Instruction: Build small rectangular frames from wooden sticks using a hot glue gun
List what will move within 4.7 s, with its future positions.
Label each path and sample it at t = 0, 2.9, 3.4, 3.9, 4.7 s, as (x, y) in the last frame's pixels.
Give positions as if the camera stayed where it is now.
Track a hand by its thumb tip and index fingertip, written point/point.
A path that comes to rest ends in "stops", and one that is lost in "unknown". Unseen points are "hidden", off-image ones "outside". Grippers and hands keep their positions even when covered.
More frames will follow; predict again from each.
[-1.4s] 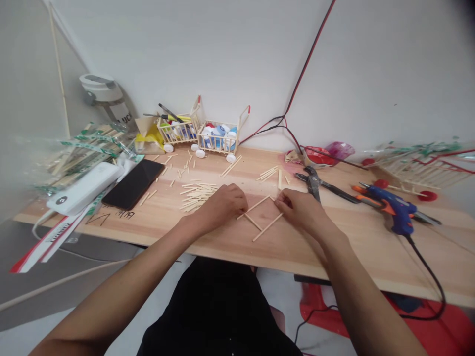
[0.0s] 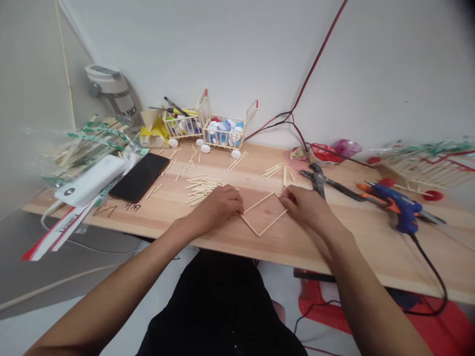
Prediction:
blue hot glue gun: (401, 207) hidden (432, 208) (435, 212) (361, 209)
U-shaped wooden stick frame: (268, 210) (260, 210) (261, 198) stops
short wooden stick: (249, 225) (243, 215) stops
left hand: (242, 210)/(242, 216) (272, 210)/(266, 215) (266, 185)/(278, 187) (274, 187)/(280, 192) (251, 187)/(248, 186)

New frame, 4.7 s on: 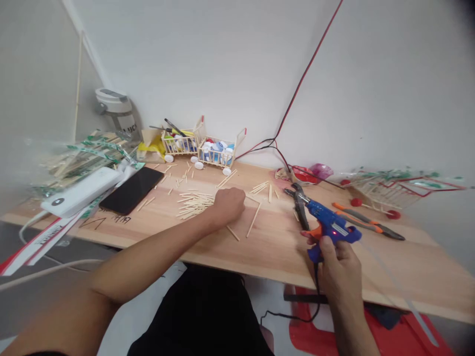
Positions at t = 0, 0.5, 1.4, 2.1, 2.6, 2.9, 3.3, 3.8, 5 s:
blue hot glue gun: (331, 224) (329, 223) (315, 204) (314, 212) (313, 214) (313, 215) (311, 218) (301, 219) (288, 216)
U-shaped wooden stick frame: (247, 212) (247, 212) (245, 211) (247, 216) (247, 216) (249, 216) (244, 213) (235, 209) (235, 211)
short wooden stick: (232, 231) (232, 231) (215, 214) (224, 213) stops
left hand: (240, 203)/(238, 202) (236, 204)/(241, 207) (224, 205)/(226, 209) (258, 219)/(254, 224) (261, 217)/(257, 220) (262, 215)/(257, 217) (251, 204)/(253, 209) (241, 198)/(247, 201) (241, 197)/(248, 199)
right hand: (320, 233)/(315, 240) (320, 231)/(314, 237) (298, 215)/(299, 211) (303, 225)/(302, 218) (302, 226)/(298, 219) (301, 228)/(298, 221) (300, 228)/(296, 222) (290, 229)/(289, 238) (279, 219)/(273, 223)

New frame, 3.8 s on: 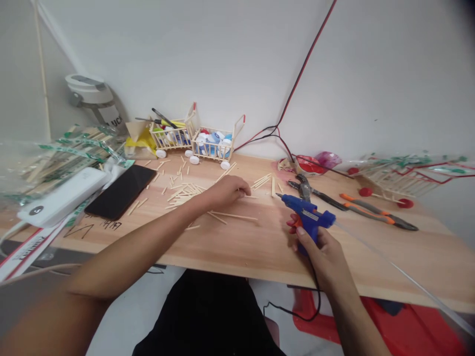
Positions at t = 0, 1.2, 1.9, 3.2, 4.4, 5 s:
blue hot glue gun: (309, 216) (295, 213) (289, 209) (284, 206) stops
left hand: (241, 194)/(249, 197) (242, 194)/(249, 195) (244, 189)/(249, 186) stops
right hand: (297, 227)/(295, 236) (285, 218)/(278, 221) (276, 217)/(274, 216) (271, 213)/(269, 212) stops

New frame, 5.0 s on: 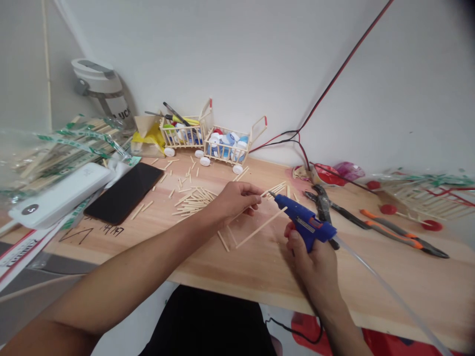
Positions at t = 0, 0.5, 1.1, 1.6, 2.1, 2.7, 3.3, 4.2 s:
right hand: (292, 231)/(288, 228) (294, 231)/(289, 230) (295, 231)/(290, 229) (296, 230)/(291, 233) (297, 230)/(291, 233) (297, 230)/(293, 242) (299, 230)/(298, 247) (298, 229)/(298, 246)

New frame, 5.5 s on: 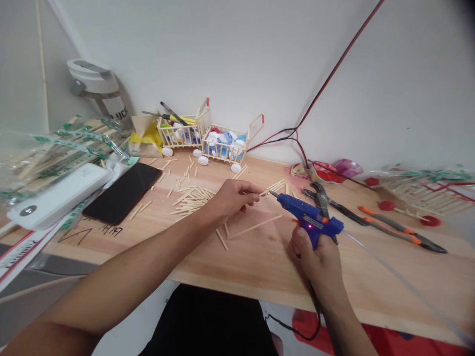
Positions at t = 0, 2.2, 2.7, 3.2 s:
left hand: (260, 197)/(265, 193) (259, 197)/(264, 192) (261, 200)/(264, 196) (273, 200)/(272, 198)

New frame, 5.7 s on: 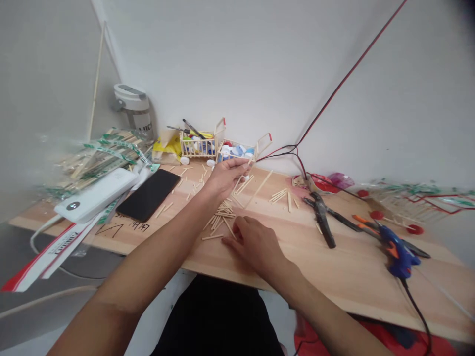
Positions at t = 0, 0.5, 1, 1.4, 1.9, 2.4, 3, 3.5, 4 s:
U-shaped wooden stick frame: (247, 184) (249, 183) (258, 193) (265, 198) (266, 199) (266, 202) stops
short wooden stick: (229, 228) (269, 229) (290, 200) (291, 194) (292, 181) (285, 184) stops
left hand: (252, 166)/(249, 163) (254, 167)/(250, 164) (266, 178)/(262, 176) (273, 183)/(269, 181) (274, 185)/(270, 182) (273, 187)/(270, 184) stops
right hand: (226, 237)/(235, 235) (271, 230)/(276, 238) (290, 202)/(284, 204) (290, 196)/(288, 201) (299, 191)/(297, 196) (295, 192)/(293, 196) (293, 193)/(291, 196) stops

